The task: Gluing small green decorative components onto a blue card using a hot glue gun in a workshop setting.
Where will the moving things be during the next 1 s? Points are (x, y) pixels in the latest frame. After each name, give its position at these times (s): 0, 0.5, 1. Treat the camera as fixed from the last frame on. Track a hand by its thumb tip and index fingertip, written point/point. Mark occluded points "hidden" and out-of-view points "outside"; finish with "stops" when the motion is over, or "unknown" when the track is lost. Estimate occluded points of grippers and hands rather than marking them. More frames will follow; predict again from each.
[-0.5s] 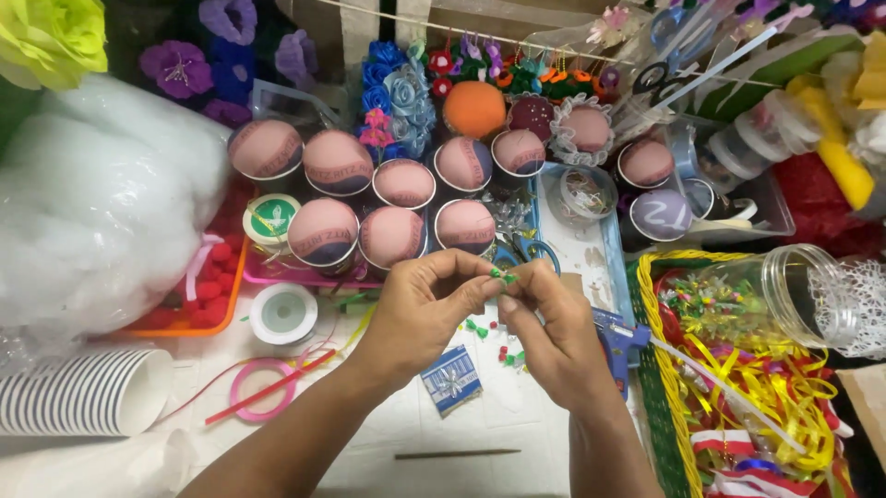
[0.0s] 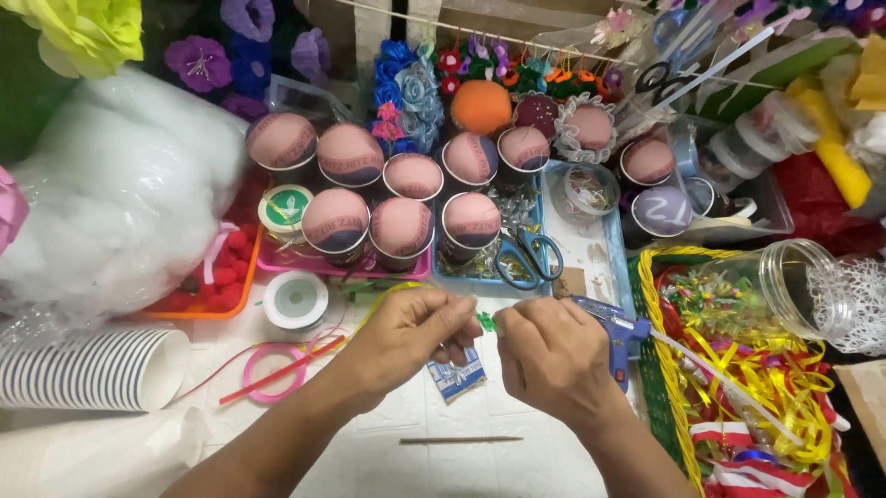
small green ribbon bow: (486, 321) (497, 328) (510, 325)
left hand: (470, 302)/(477, 336) (488, 327)/(488, 335) (496, 331)/(496, 337)
right hand: (511, 320)/(504, 325) (522, 318)/(516, 317) (510, 343)/(521, 352)

